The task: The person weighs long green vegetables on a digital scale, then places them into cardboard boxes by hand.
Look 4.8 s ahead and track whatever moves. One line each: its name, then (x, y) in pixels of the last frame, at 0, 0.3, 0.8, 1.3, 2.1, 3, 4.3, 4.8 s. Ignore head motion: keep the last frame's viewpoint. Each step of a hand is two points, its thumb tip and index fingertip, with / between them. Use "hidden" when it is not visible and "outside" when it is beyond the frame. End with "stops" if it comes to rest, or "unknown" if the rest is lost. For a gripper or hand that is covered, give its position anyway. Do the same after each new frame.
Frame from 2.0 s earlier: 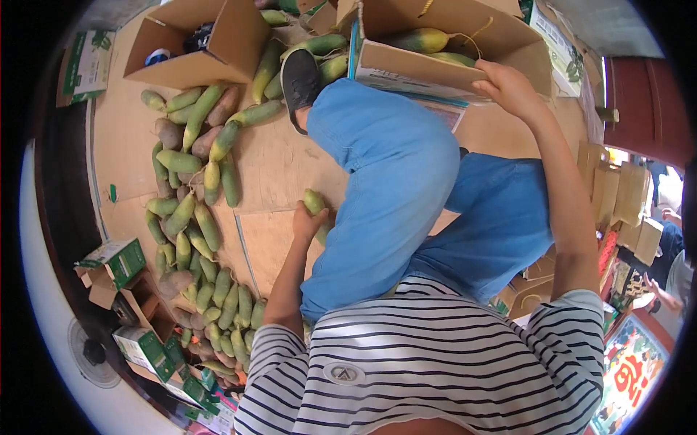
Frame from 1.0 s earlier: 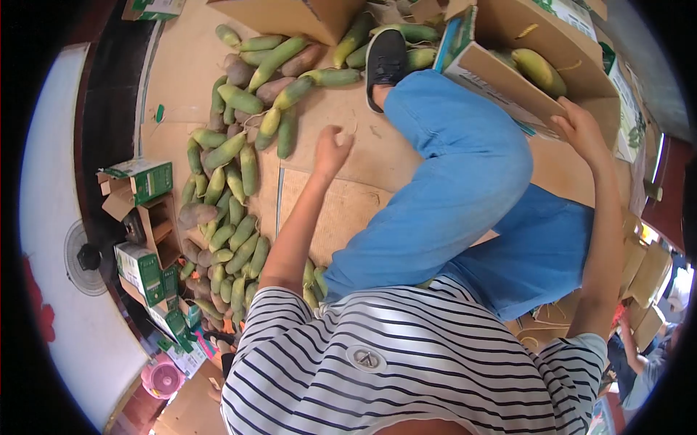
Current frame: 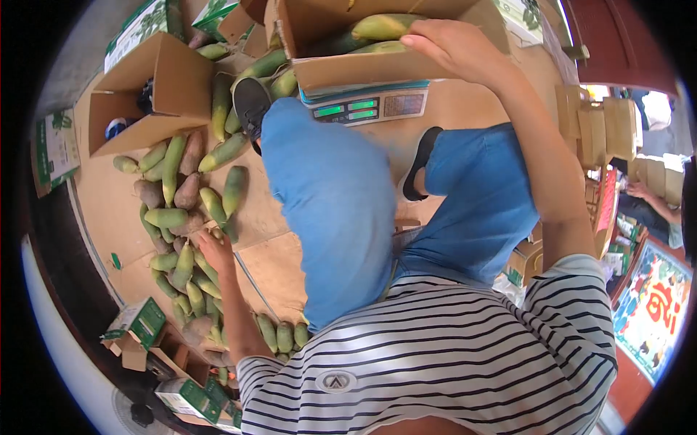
cardboard box with yellow handles: (387, 38) (395, 46) (408, 41) (441, 43) (405, 34) (536, 103) (553, 136) (553, 136)
cardboard box with yellow handles: (528, 20) (528, 20) (528, 20) (528, 20) (528, 20) (528, 20) (528, 20) (515, 2)
left hand: (223, 236)/(208, 228) (239, 239)/(223, 231) (198, 189)/(191, 182) outside (287, 21)/(270, 37) (520, 80)/(505, 89) (440, 91)/(436, 78) (442, 82)/(439, 66)
right hand: (409, 42)/(419, 39) (417, 60)/(426, 55) (439, 61)/(443, 50) (445, 71)/(448, 59) (500, 29)/(509, 31) (592, 123)/(595, 125) (511, 34)/(509, 24) (494, 13)/(493, 3)

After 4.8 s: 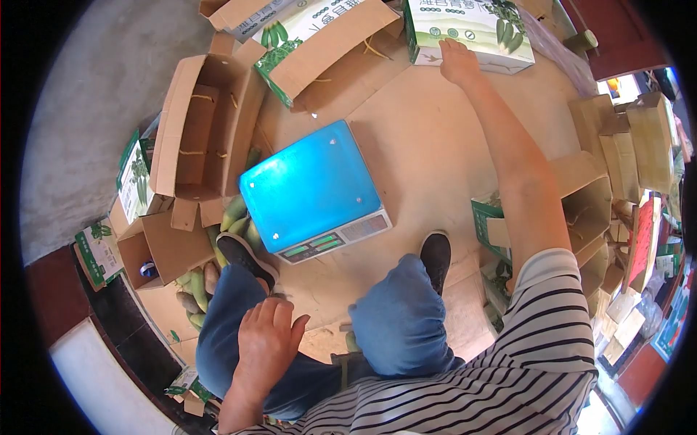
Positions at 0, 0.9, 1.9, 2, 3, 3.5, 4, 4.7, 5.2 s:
cardboard box with yellow handles: (468, 33) (490, 59) (341, 160) (307, 186) (285, 189) (285, 189) (285, 189) (266, 177) (278, 164)
left hand: (302, 321)/(290, 313) (304, 323)/(293, 312) (293, 364)/(277, 361) (297, 364)/(281, 358) (272, 367)/(270, 357) (262, 367)/(262, 360) (254, 388)/(244, 384) (346, 402)/(336, 402) (349, 400)/(342, 400)
right hand: (448, 61)/(443, 43) (428, 141)/(431, 121) (317, 290)/(309, 284) (288, 294)/(283, 290) unknown

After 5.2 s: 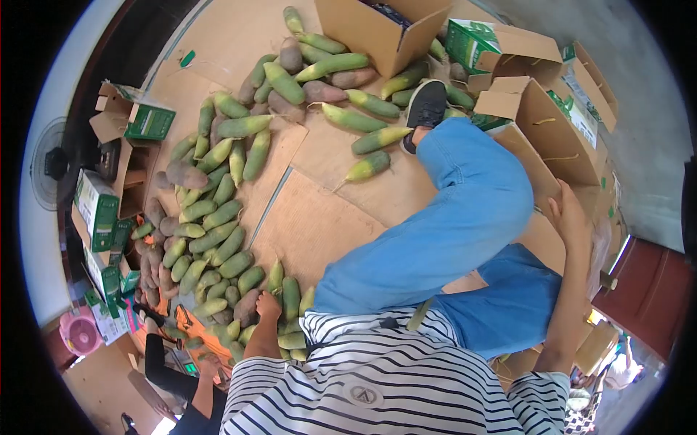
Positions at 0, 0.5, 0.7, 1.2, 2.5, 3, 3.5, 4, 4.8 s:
cardboard box with yellow handles: (541, 141) (537, 143) (533, 145) (537, 146) (554, 149) (541, 147) (550, 173) (537, 154) (540, 149)
long green radish: (272, 304) (311, 215) (430, 113) hidden hidden hidden hidden hidden hidden
long green radish: (276, 276) hidden hidden hidden (282, 270) (313, 173) (518, 51) (512, 140) (512, 140)
long green radish: (291, 297) (291, 297) (291, 297) hidden (293, 298) (333, 188) (559, 113) (525, 170) (525, 170)
left hand: (274, 302)/(265, 295) (316, 221)/(306, 200) (423, 132)/(404, 90) (478, 156)/(471, 136) (298, 292)/(290, 273) (343, 199)/(330, 175) (588, 141)/(580, 87) (387, 165)/(383, 149) (372, 171)/(374, 153)
right hand: (553, 201)/(560, 180) (554, 200)/(558, 190) (550, 203)/(554, 191) stops

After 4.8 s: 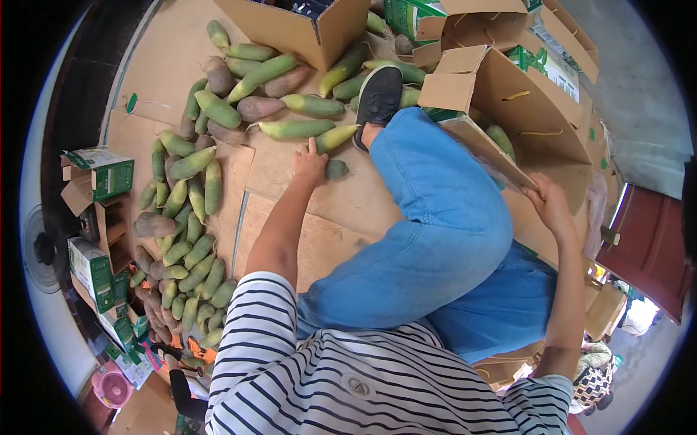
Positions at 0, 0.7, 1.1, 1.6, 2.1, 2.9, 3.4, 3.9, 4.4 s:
cardboard box with yellow handles: (514, 117) (529, 137) (558, 162) (527, 135) (516, 123) (516, 103) stops
long green radish: (333, 138) (284, 119) (530, 78) (520, 155) hidden hidden hidden hidden hidden
short green radish: (331, 170) (335, 160) (538, 133) (493, 133) hidden hidden hidden hidden hidden
long green radish: hidden hidden hidden hidden hidden (286, 338) (259, 200) stops
long green radish: hidden hidden hidden hidden hidden hidden (284, 355) (281, 350) (220, 180)
left hand: (324, 181)/(323, 161) (360, 191)/(336, 151) (543, 165)/(564, 130) (374, 209)/(367, 196) (302, 343)/(291, 334) (288, 329)/(275, 327) (271, 303)/(255, 297) (290, 328)/(290, 327) (232, 278)/(226, 274)
right hand: (525, 191)/(525, 180) (528, 194)/(529, 181) (529, 196)/(529, 184) (529, 193)/(529, 181) (524, 189)/(523, 173) (533, 178)/(533, 160) stops

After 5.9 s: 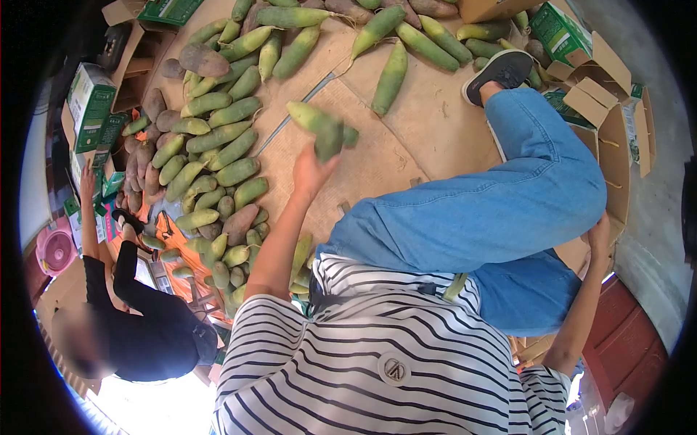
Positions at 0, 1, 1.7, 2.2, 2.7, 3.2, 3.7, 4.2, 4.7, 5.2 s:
long green radish: (329, 141) (337, 36) stops
long green radish: (316, 121) (298, 92) stops
long green radish: hidden (317, 246) (376, 54) stops
long green radish: hidden (295, 256) (295, 256) (290, 260) (293, 261) (327, 72) (333, 96) stops
long green radish: hidden hidden (306, 268) (313, 258) (311, 252) (360, 88) (433, 92) stops
long green radish: hidden hidden hidden hidden hidden hidden (215, 261) (215, 255) (227, 222) (277, 118)
long green radish: hidden hidden hidden hidden hidden hidden hidden (239, 254) (255, 211) (354, 81)
left hand: (338, 159)/(319, 145) (331, 251)/(321, 235) (323, 164)/(308, 144) (322, 253)/(310, 245) (314, 246)/(311, 241) (366, 87)/(345, 68) (248, 253)/(231, 230) (243, 265)/(230, 248) (261, 221)/(245, 209) (261, 171)/(241, 158)

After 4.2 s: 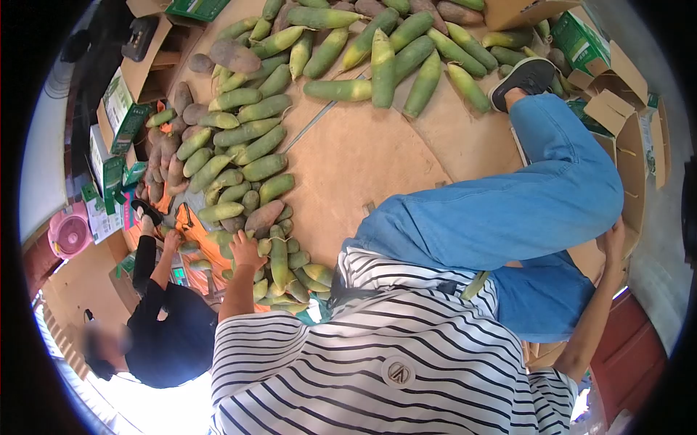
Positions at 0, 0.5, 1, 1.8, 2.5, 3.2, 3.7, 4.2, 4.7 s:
long green radish: (237, 248) (253, 215) (308, 116) stops
long green radish: (262, 248) (283, 205) (393, 81) stops
reddish-brown radish: (264, 216) (264, 216) (264, 216) (394, 82) (469, 25) (469, 25) hidden hidden hidden
long green radish: (279, 259) (279, 259) (279, 259) (279, 259) (307, 214) (436, 49) stops
long green radish: hidden hidden hidden hidden (247, 252) (241, 258) (338, 125) (346, 84) (346, 84)
left hand: (265, 259)/(252, 242) (288, 215)/(272, 203) (291, 166)/(271, 153) (286, 135)/(292, 134) (309, 199)/(299, 198) (259, 251)/(243, 242) (279, 148)/(278, 141) (272, 275)/(259, 261) (289, 242)/(281, 227)

